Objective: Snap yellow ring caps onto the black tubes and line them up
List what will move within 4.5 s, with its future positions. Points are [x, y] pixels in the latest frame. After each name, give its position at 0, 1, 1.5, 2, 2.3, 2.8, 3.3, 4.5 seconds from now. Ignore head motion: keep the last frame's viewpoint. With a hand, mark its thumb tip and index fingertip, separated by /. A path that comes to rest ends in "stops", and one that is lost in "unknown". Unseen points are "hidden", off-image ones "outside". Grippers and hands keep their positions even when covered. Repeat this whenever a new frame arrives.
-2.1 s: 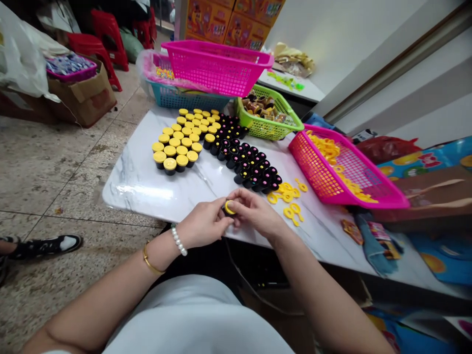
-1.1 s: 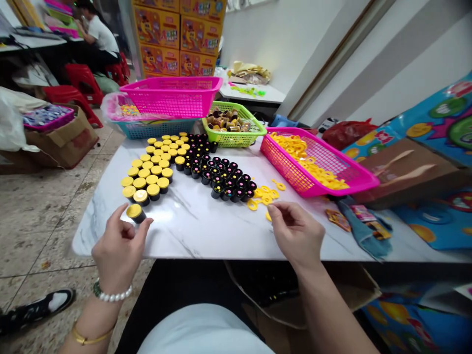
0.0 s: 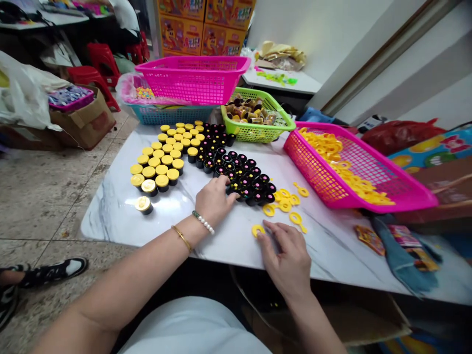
black tube: [230, 190] [209, 219] [210, 221] [211, 223] [211, 221] [211, 221] [215, 223] [160, 197]
yellow ring cap: [258, 231] [222, 225] [213, 218] [214, 220] [215, 218] [212, 218] [216, 219] [159, 192]
left hand: [235, 194]/[230, 186] [212, 225]/[213, 215] [217, 226]/[212, 224] [211, 217]/[211, 221] [216, 227]/[215, 221] [215, 226]/[212, 218] [207, 225]/[209, 223] [196, 227]/[187, 235]
right hand: [261, 232]/[263, 223] [222, 225]/[223, 210] [206, 213]/[217, 214] [207, 213]/[216, 215] [222, 210]/[217, 209] [209, 213]/[214, 213] [210, 225]/[213, 220] [257, 205]/[258, 200]

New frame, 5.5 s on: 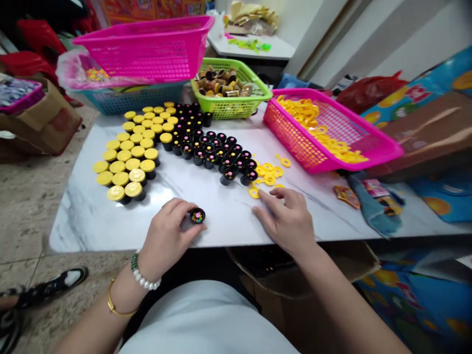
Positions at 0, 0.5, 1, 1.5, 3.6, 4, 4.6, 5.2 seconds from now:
yellow ring cap: [254, 193] [217, 252] [194, 224] [197, 217] hidden [189, 212] [193, 215] [192, 214]
right hand: [253, 209]/[257, 193] [224, 248]/[217, 251] [197, 216]/[187, 205] [191, 211]/[193, 199] unknown

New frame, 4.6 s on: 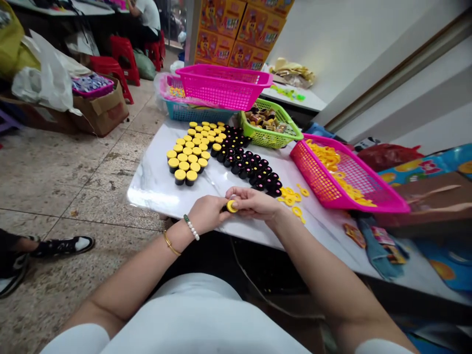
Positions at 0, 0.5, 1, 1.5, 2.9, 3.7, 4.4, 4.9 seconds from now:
black tube: [228, 207] [227, 206] [200, 202] [171, 173] stops
yellow ring cap: [232, 206] [231, 205] [203, 198] [171, 168] stops
black tube: hidden hidden hidden [256, 186] [233, 207] stops
yellow ring cap: hidden hidden hidden [301, 208] [241, 201] stops
left hand: [232, 213]/[232, 211] [234, 211]/[229, 209] [201, 202]/[203, 195] [167, 178]/[157, 169] [238, 210]/[237, 205] [238, 211]/[234, 209] stops
right hand: [232, 202]/[228, 197] [230, 204]/[230, 198] [229, 207]/[226, 206] [302, 210]/[303, 207] [240, 201]/[239, 199] [238, 199]/[243, 202] stops

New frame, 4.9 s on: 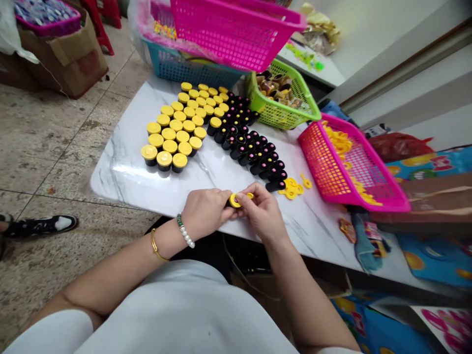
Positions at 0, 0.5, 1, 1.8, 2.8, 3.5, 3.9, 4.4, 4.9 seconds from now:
black tube: [231, 202] [229, 203] [230, 204] [194, 158] stops
yellow ring cap: [235, 200] [237, 202] [235, 204] [197, 153] stops
black tube: hidden hidden hidden hidden [249, 184] [254, 185] [243, 193] [234, 198] [228, 197]
yellow ring cap: hidden hidden hidden hidden [296, 177] [289, 190] [278, 206] [286, 217] [238, 202]
black tube: hidden hidden hidden hidden hidden [241, 183] [236, 193] [222, 198] [220, 200]
left hand: [234, 208]/[229, 204] [239, 206]/[237, 191] [239, 211]/[236, 204] [198, 170]/[203, 151] [251, 190]/[249, 181] [250, 193]/[248, 173] [242, 202]/[241, 193] [233, 205]/[235, 195] [230, 204]/[233, 195]
right hand: [235, 195]/[242, 199] [238, 195]/[240, 196] [236, 202]/[235, 196] [267, 211]/[260, 211] [286, 176]/[292, 169] [293, 193]/[292, 188] [278, 208]/[279, 209] [281, 218]/[287, 218] [241, 195]/[240, 195]

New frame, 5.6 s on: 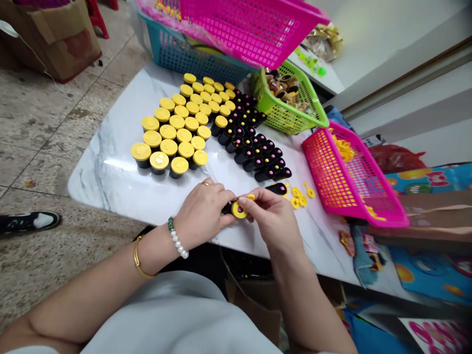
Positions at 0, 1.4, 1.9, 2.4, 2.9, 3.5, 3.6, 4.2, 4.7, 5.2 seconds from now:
black tube: [230, 207] [229, 206] [226, 211] [231, 211] [231, 213] [230, 214] [229, 215] [231, 216] [234, 218] [235, 216]
yellow ring cap: [239, 208] [242, 208] [237, 219] [243, 215] [242, 215] [240, 217] [240, 216] [242, 216] stops
left hand: [238, 217]/[232, 207] [241, 214]/[231, 211] [236, 220]/[229, 208] [238, 224]/[226, 206] [238, 226]/[234, 209] [240, 223]/[232, 211] [239, 223]/[232, 213] [245, 227]/[233, 216] [226, 217]/[230, 206] [246, 226]/[239, 214]
right hand: [238, 198]/[242, 204] [244, 208]/[244, 205] [242, 208]/[242, 206] [240, 208]/[246, 205] [244, 209]/[248, 206] [243, 205]/[251, 212] [243, 203]/[251, 212] [240, 206]/[243, 217] [241, 205]/[245, 218] [255, 207]/[248, 218]

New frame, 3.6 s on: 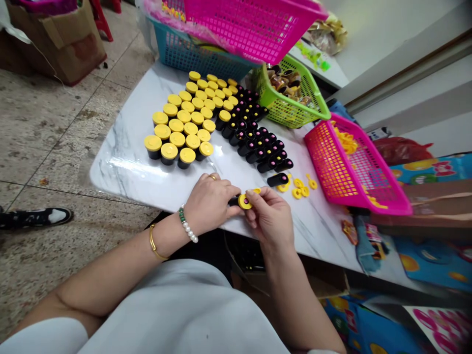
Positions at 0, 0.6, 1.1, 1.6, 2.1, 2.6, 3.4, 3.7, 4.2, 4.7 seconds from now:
black tube: [235, 202] [235, 202] [238, 202] [239, 201] [241, 203] [239, 202] [219, 167] [210, 160] stops
yellow ring cap: [245, 201] [246, 200] [247, 200] [248, 202] [247, 203] [244, 201] [224, 161] [215, 155] stops
black tube: hidden hidden hidden hidden hidden hidden [223, 206] [225, 200] [237, 197] [238, 201]
yellow ring cap: hidden hidden hidden hidden hidden hidden hidden hidden [288, 196] [285, 214]
left hand: [244, 208]/[237, 200] [249, 212]/[238, 203] [231, 203]/[235, 194] [250, 211]/[244, 201] [250, 214]/[245, 204] [248, 212]/[238, 205] [218, 213]/[233, 195] [224, 204]/[238, 185] [239, 205]/[248, 186] [239, 208]/[243, 196]
right hand: [247, 189]/[255, 198] [245, 191]/[248, 203] [246, 190]/[249, 203] [259, 192]/[252, 203] [254, 182]/[253, 188] [239, 206]/[247, 199] [216, 174]/[221, 166] [253, 177]/[250, 172] [290, 198]/[288, 196] [279, 216]/[277, 214]

